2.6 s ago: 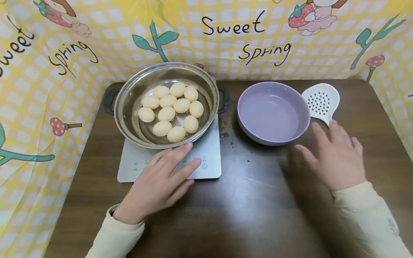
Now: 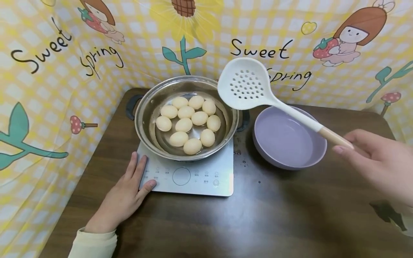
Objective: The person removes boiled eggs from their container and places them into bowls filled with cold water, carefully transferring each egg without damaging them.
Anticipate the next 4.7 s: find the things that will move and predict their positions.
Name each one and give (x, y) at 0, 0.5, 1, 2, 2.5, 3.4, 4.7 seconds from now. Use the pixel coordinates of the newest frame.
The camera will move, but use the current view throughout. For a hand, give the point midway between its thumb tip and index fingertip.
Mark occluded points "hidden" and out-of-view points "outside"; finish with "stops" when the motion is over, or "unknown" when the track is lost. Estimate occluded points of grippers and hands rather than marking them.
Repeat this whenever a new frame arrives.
white slotted spoon with wooden handle: (281, 106) (255, 99) (249, 95) (241, 103) (233, 115) (225, 126) (224, 129)
pale boiled egg: (199, 118) (199, 118) (199, 118) (199, 118) (197, 129) (184, 137) (182, 127)
right hand: (328, 147) (301, 131) (292, 122) (284, 124) (274, 132) (264, 140) (264, 138)

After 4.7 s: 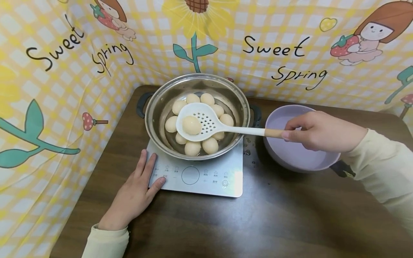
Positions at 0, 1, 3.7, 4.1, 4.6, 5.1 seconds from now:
white slotted spoon with wooden handle: (235, 130) (274, 128) (349, 128) (347, 125) (335, 118) (323, 112)
pale boiled egg: (192, 125) (230, 119) (301, 145) stops
right hand: (277, 140) (329, 140) (391, 163) (397, 165) unknown

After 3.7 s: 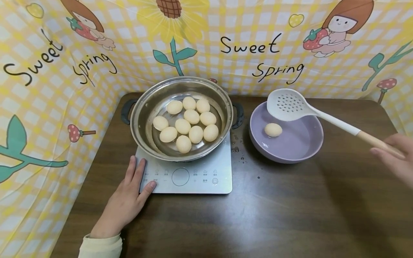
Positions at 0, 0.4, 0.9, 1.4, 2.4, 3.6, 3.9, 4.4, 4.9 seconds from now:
white slotted spoon with wooden handle: (326, 117) (324, 114) (312, 108) (300, 103) (243, 114) (234, 126) (227, 129) (223, 132) (221, 133)
pale boiled egg: (210, 133) (210, 133) (210, 133) (210, 133) (210, 133) (187, 148) (182, 148) (184, 146) (183, 138)

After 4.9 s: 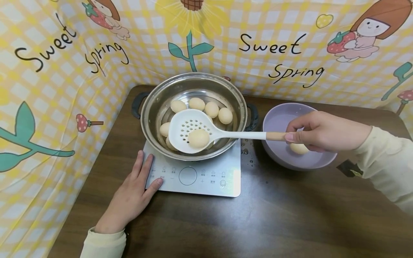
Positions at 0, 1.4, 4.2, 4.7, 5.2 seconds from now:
white slotted spoon with wooden handle: (235, 135) (262, 124) hidden hidden (267, 114)
pale boiled egg: (199, 138) (226, 116) (276, 147) stops
right hand: (280, 142) (325, 139) unknown

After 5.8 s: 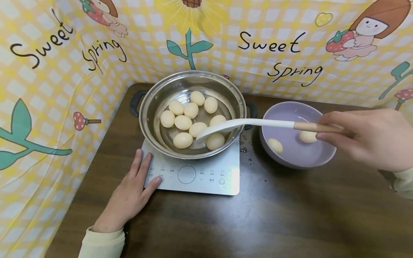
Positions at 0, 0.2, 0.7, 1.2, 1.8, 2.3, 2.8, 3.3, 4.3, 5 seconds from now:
white slotted spoon with wooden handle: (254, 122) (250, 124) (244, 127) (236, 131) (235, 129) (234, 124) (253, 123) (292, 135) (328, 143) (344, 123)
pale boiled egg: (215, 141) (210, 145) (196, 147) (191, 144) (199, 132) (197, 122) (219, 110) (265, 117) (296, 131) (313, 150)
right hand: (310, 132) (307, 133) (289, 134) (280, 135) (281, 136) (288, 134) (316, 141) (357, 160) (366, 178) (385, 169)

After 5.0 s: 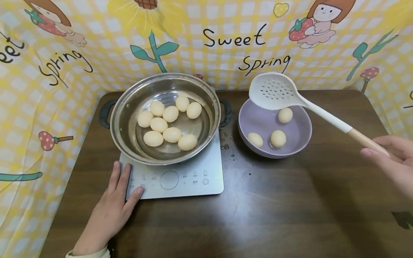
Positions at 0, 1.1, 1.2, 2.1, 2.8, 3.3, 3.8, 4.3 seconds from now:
white slotted spoon with wooden handle: (314, 108) (224, 119) (220, 121) (217, 128) (213, 130) (209, 132) (211, 126) (224, 121)
pale boiled egg: (188, 142) (188, 142) (188, 142) (168, 152) (163, 151) (155, 149) (159, 126) (188, 114)
right hand: (355, 148) (278, 129) (274, 130) (266, 135) (257, 131) (254, 132) (259, 128) (278, 125)

